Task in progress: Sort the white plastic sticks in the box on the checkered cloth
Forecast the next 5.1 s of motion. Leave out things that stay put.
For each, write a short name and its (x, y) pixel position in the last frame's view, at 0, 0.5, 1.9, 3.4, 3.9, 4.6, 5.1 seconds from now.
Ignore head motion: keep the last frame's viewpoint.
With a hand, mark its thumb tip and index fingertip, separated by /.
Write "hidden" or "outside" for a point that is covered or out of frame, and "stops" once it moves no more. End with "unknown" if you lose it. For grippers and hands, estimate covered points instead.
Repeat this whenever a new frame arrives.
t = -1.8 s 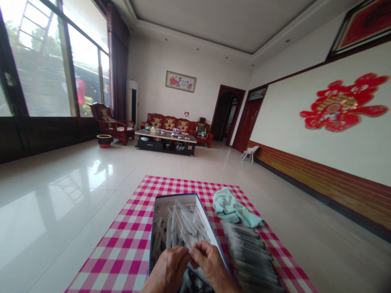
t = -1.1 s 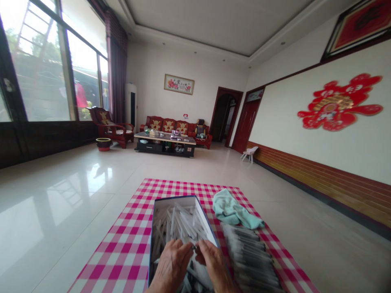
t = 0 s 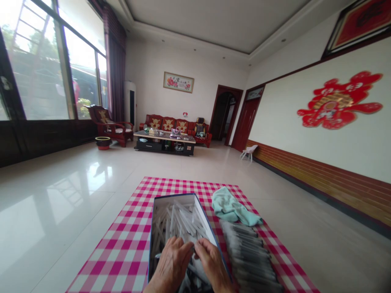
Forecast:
translucent white pen barrel: (192, 247) (192, 248) hidden (162, 226) (152, 226) (147, 226) (148, 227)
left hand: (189, 250)/(191, 256) (189, 251)/(191, 257) (183, 241)/(184, 235) (166, 229)/(164, 221) (157, 225)/(148, 218) (154, 226)/(152, 222) (154, 226)/(149, 219)
right hand: (197, 241)/(196, 253) (198, 238)/(198, 258) (184, 218)/(186, 208) (188, 215)/(183, 207) (165, 228)/(165, 221) (184, 217)/(179, 216) (174, 228)/(171, 229)

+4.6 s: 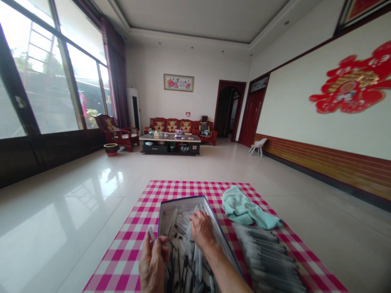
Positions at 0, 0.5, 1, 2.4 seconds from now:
translucent white pen barrel: (152, 236) (153, 237) hidden (202, 263)
right hand: (193, 223)/(187, 222) (182, 235)/(180, 236) (182, 227)/(178, 226) (208, 257)/(206, 250)

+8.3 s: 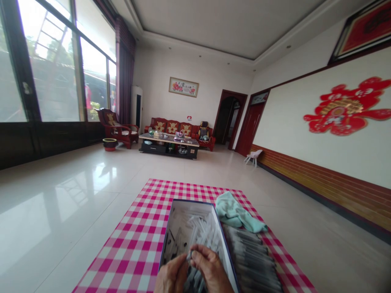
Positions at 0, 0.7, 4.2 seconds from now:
right hand: (194, 252)/(192, 247) (197, 257)/(195, 253) (203, 258)/(199, 284)

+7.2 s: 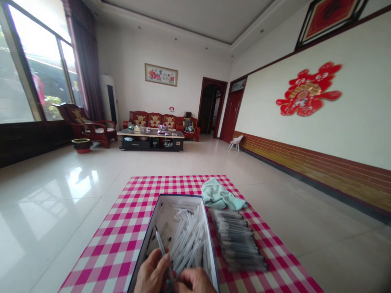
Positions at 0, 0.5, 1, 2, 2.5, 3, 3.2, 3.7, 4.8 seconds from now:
translucent white pen barrel: (164, 253) (159, 243) hidden hidden (154, 243) (151, 242) (153, 241) (161, 244) (162, 240)
left hand: (172, 252)/(169, 252) (152, 270)/(160, 242) (154, 273)/(161, 273) (177, 272)/(186, 255) (156, 252)/(155, 234) (157, 248)/(156, 233) (158, 249)/(156, 234) (164, 255)/(166, 240) (159, 254)/(166, 237)

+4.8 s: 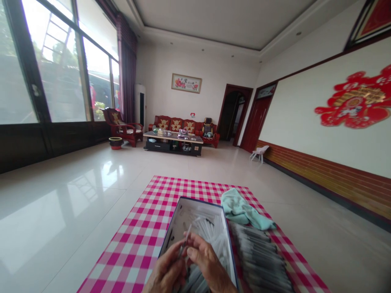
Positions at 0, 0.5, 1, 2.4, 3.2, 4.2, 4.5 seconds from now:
translucent white pen barrel: (185, 243) (161, 242) (160, 242) (189, 249) (189, 254) (191, 257) (191, 258)
small black pen tip: hidden hidden hidden (193, 245) (192, 249) (194, 254) (194, 255)
left hand: (183, 256)/(187, 241) (166, 243)/(162, 228) (165, 242)/(160, 227) (188, 255)/(191, 248) (189, 261)/(192, 255) stops
right hand: (190, 248)/(183, 236) (177, 237)/(173, 238) (178, 237)/(174, 236) (197, 244)/(193, 242) (196, 252)/(190, 252) (196, 250)/(196, 263) (197, 249)/(196, 259)

